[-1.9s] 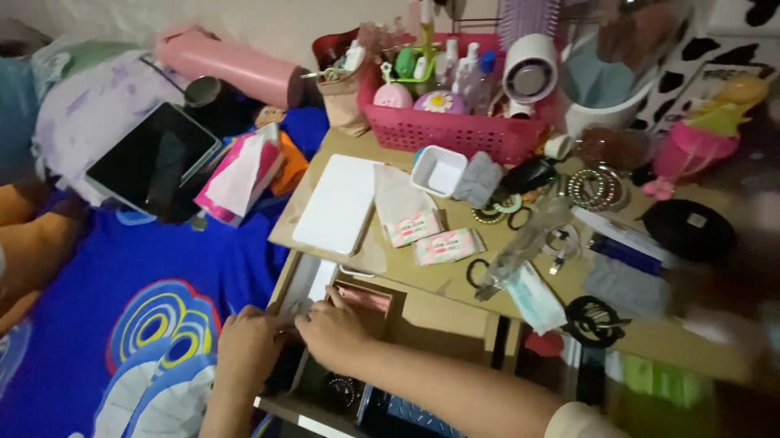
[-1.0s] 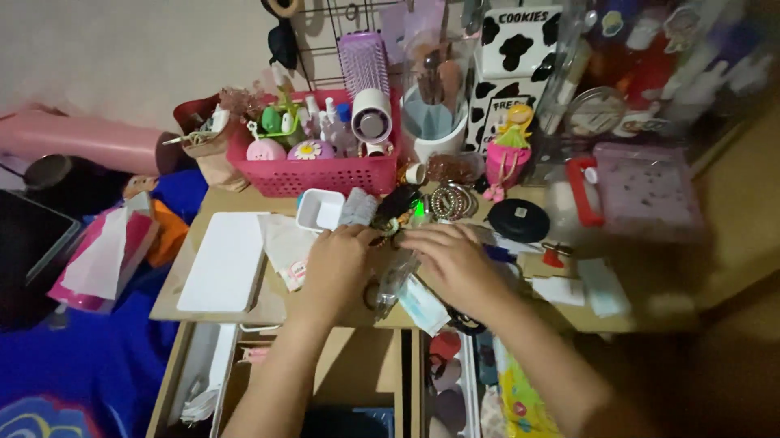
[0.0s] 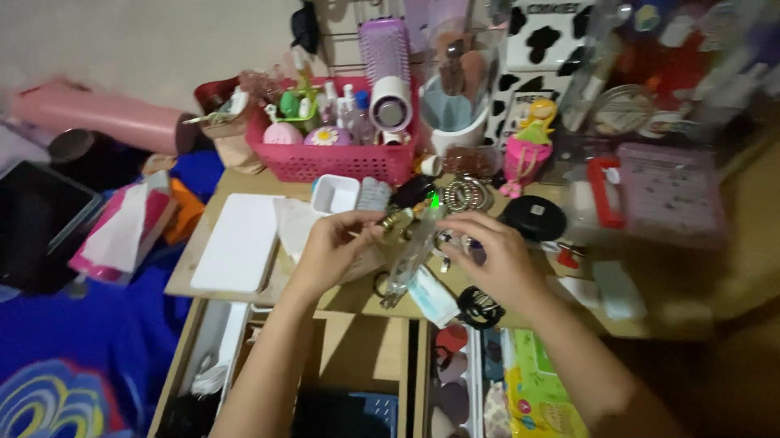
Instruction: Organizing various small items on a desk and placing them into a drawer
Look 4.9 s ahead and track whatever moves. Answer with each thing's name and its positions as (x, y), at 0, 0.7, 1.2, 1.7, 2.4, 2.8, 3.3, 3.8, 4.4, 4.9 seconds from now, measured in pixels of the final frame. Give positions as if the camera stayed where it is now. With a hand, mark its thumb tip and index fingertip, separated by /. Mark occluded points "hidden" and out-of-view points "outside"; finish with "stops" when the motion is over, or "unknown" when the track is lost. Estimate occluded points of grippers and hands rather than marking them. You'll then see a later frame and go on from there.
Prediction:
gold spiral hair tie: (392, 225) (290, 334) (283, 349) (290, 349) (261, 364) (266, 362) hidden hidden hidden hidden
small dark brown hair tie: hidden (238, 363) (280, 369) (289, 358) stops
pale green spiral hair tie: (399, 220) (399, 220) (399, 220) (399, 220) (399, 220) (399, 220) (375, 253) (343, 300) (265, 363) (269, 362)
left hand: (385, 233)/(389, 217) (234, 364)/(236, 357) (273, 363)/(277, 359) (252, 337)/(260, 332) (254, 366)/(246, 373) (248, 364)/(240, 374) (316, 312)/(306, 316) (307, 296)/(322, 299) (250, 371)/(249, 367) (259, 353)/(242, 385)
right hand: (445, 247)/(438, 227) (303, 326)/(301, 309) (297, 342)/(291, 328) (306, 344)/(301, 329) (320, 319)/(311, 306) (332, 313)/(322, 305) (414, 225)/(412, 236) (364, 306)/(358, 301) (360, 309)/(344, 308) (378, 297)/(371, 286)

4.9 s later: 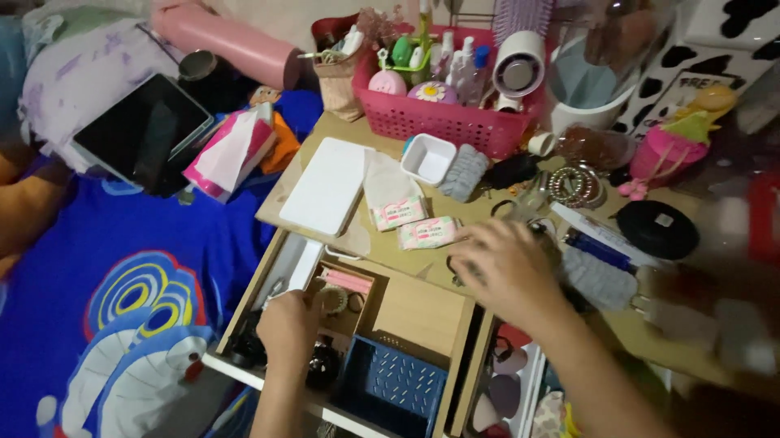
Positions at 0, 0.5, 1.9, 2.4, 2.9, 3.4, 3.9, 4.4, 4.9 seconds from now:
large black hair tie: (457, 264) (464, 250) hidden hidden (360, 304) stops
bunch of metallic spiral hair ties: (574, 186) (574, 186) (574, 186) (574, 186) (581, 177) (558, 177) (358, 290) (334, 302) (331, 298)
clear plastic packet of tools: (524, 209) (486, 256) (498, 230) stops
left hand: (326, 290)/(306, 313) (453, 269)/(460, 264) (346, 321)/(349, 313) (514, 231)/(519, 213) (561, 188)/(557, 188) (549, 204)/(550, 195) (347, 275)/(328, 256) (318, 298)/(308, 297) (305, 277)/(304, 280)
right hand: (456, 268)/(449, 256) (520, 251)/(492, 239) (362, 313)/(361, 311) (545, 208)/(541, 196) (591, 202)/(594, 182) (564, 198)/(571, 188) (378, 291)/(386, 279) (349, 300)/(348, 294) (343, 296)/(343, 286)

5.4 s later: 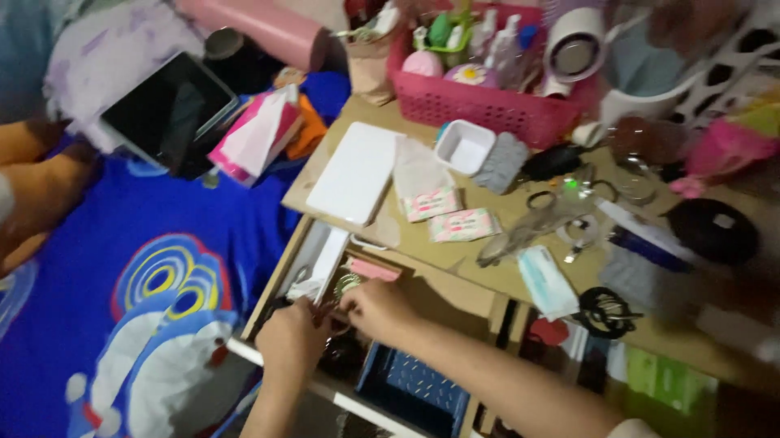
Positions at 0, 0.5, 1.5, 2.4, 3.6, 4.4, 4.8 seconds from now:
small black hair tie: (541, 201) (541, 201) hidden (549, 209) (353, 259) (382, 298) (382, 298)
left hand: (327, 317)/(307, 320) (325, 294)/(318, 308) (514, 203)/(522, 200) (536, 214)/(545, 214) (372, 271)/(359, 265) (360, 323)/(350, 318) (418, 257)/(412, 242)
right hand: (350, 314)/(338, 312) (357, 312)/(348, 312) (611, 199)/(605, 209) (596, 195)/(608, 192) (442, 295)/(435, 286) (423, 317)/(420, 315) (479, 269)/(474, 262)

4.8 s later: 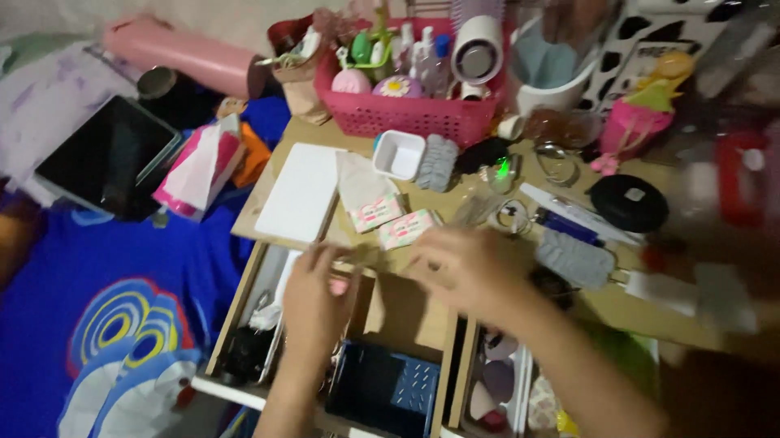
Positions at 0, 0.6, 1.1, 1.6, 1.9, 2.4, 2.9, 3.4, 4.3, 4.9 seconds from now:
clear plastic packet of tools: (478, 204) (481, 211) (629, 344) (666, 381) (578, 357) (559, 365) (557, 357) (558, 390) (542, 376) (553, 403)
left hand: (361, 266)/(353, 252) (458, 209)/(447, 224) (614, 340)/(617, 336) outside outside (529, 378)/(539, 351) (566, 362)/(551, 325) (547, 411)/(549, 350) (560, 412)/(561, 364) (560, 407)/(548, 409)
right hand: (412, 269)/(407, 263) (624, 186)/(617, 176) (658, 354)/(646, 335) (760, 409)/(772, 399) (621, 394)/(617, 386) (574, 419)/(588, 425) (533, 420)/(538, 405) (598, 382)/(611, 336) (576, 378)/(569, 366) (561, 416)/(563, 368)

